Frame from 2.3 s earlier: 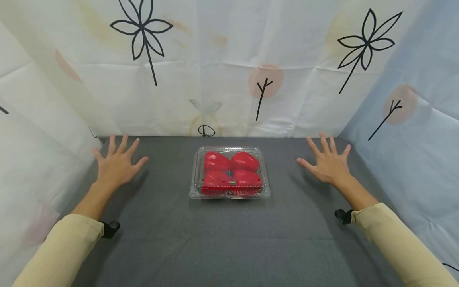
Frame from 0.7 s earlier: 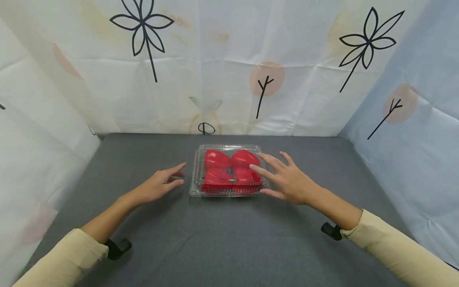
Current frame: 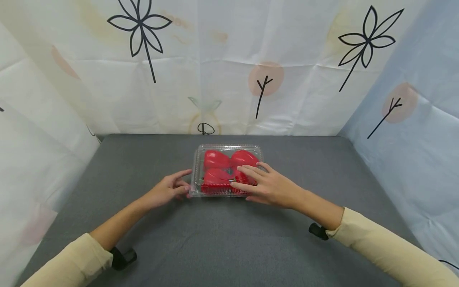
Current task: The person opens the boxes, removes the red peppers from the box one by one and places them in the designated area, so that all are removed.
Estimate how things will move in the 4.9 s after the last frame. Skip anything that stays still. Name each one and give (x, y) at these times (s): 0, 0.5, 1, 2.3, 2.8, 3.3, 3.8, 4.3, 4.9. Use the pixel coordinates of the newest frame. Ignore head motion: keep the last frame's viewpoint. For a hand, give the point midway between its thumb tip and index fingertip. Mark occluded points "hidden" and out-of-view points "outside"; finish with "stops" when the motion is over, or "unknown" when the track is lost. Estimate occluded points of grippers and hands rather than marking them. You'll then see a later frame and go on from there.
clear plastic clamshell box: (229, 171) (233, 172) (234, 172) (239, 172) stops
left hand: (188, 181) (193, 183) (194, 183) (198, 184) stops
right hand: (240, 194) (232, 201) (225, 201) (212, 199) stops

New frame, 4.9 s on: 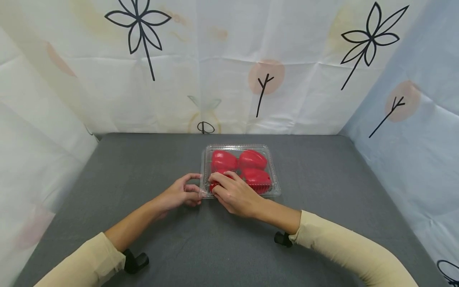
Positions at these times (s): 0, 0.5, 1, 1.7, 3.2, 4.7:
right hand: (211, 197) (212, 200) (219, 196) (249, 177) (260, 175) (258, 180)

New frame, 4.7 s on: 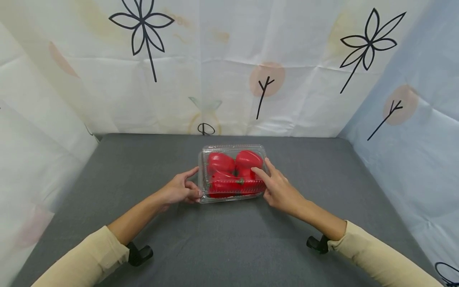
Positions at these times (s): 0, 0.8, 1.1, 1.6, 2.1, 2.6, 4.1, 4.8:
clear plastic clamshell box: (235, 174) (235, 174) (235, 174) (235, 175) (235, 176) (235, 179) (234, 185) (235, 190)
left hand: (198, 181) (198, 181) (198, 181) (198, 180) (198, 182) (197, 181) (195, 188) (196, 193)
right hand: (259, 181) (258, 181) (258, 182) (261, 184) (263, 179) (267, 165) (274, 129) (272, 131)

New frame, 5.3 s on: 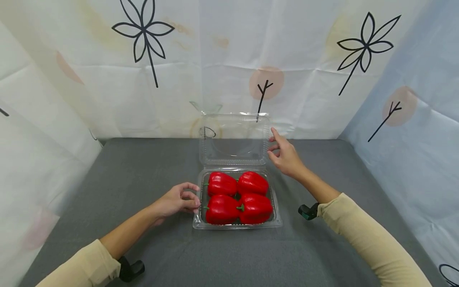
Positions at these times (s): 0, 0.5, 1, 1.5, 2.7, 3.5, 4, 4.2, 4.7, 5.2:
right hand: (270, 140) (268, 150) (266, 155) (264, 160) (261, 183) (258, 203) (255, 205) (255, 209) stops

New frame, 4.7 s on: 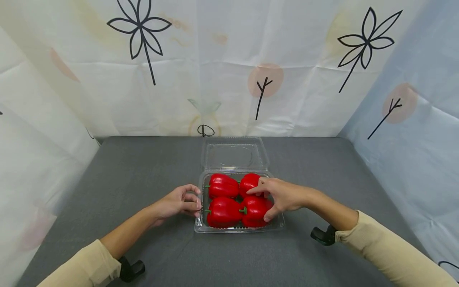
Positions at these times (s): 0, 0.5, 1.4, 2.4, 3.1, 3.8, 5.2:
red bell pepper: (257, 210) (257, 211) (257, 211) (257, 210) (257, 210) (260, 208) (282, 156)
right hand: (254, 208) (255, 210) (257, 210) (258, 211) (259, 210) (259, 205) (284, 152)

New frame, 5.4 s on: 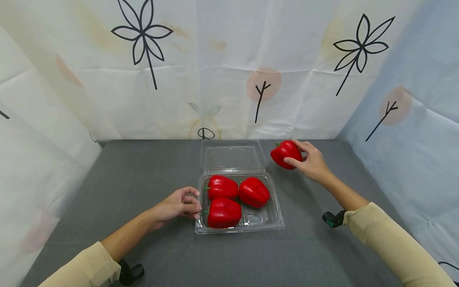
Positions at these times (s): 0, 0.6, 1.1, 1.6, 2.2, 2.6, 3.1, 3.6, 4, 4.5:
red bell pepper: (287, 155) (304, 154) (311, 154) (309, 158) stops
right hand: (289, 150) (307, 148) (314, 149) (312, 153) (301, 149) (277, 159) (259, 176) (251, 191) stops

